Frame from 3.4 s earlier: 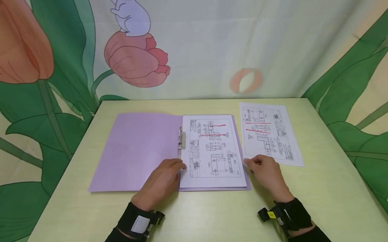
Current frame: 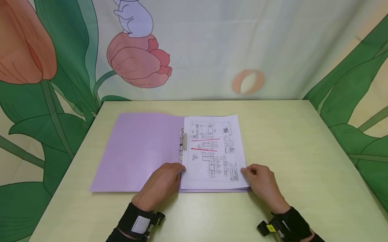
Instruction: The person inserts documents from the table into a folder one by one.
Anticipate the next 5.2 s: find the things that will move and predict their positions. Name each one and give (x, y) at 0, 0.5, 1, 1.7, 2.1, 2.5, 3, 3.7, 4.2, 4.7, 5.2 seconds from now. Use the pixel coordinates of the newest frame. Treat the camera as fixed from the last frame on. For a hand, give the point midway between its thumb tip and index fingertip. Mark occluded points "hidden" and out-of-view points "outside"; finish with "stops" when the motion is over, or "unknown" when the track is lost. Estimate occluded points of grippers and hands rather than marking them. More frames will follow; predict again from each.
left hand: (182, 170) (181, 171) (181, 171) (180, 165) (180, 165) (179, 163) (175, 137) (183, 127) (185, 131) (183, 142) (178, 148)
right hand: (241, 170) (238, 171) (238, 171) (243, 157) (236, 153) (238, 148) (212, 145) (202, 151) stops

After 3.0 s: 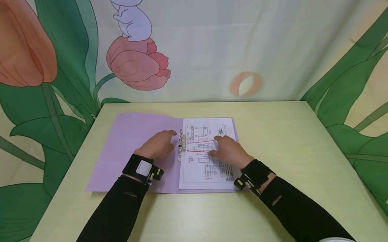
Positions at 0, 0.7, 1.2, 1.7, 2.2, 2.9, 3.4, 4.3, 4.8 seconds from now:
white technical drawing sheet with red lines: (210, 153) (210, 153) (210, 153) (210, 153) (210, 153) (210, 153) (210, 153) (221, 152) (224, 152)
purple folder with metal clip: (172, 153) (172, 153) (172, 153) (172, 153) (172, 153) (172, 153) (172, 153) (186, 154) (188, 152)
left hand: (174, 138) (182, 128) (183, 131) (182, 143) (177, 149) (177, 152) (178, 153) (192, 154) (192, 154)
right hand: (211, 145) (201, 152) (200, 152) (200, 152) (200, 152) (200, 151) (201, 152) (214, 151) (220, 151)

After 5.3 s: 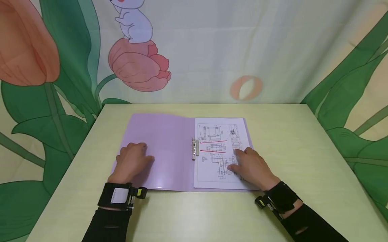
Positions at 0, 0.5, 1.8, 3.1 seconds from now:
purple folder with metal clip: (187, 152) (190, 153) (195, 154) (224, 148)
left hand: (150, 152) (131, 152) (178, 139) (204, 158)
right hand: (230, 158) (246, 159) (238, 156) (251, 150)

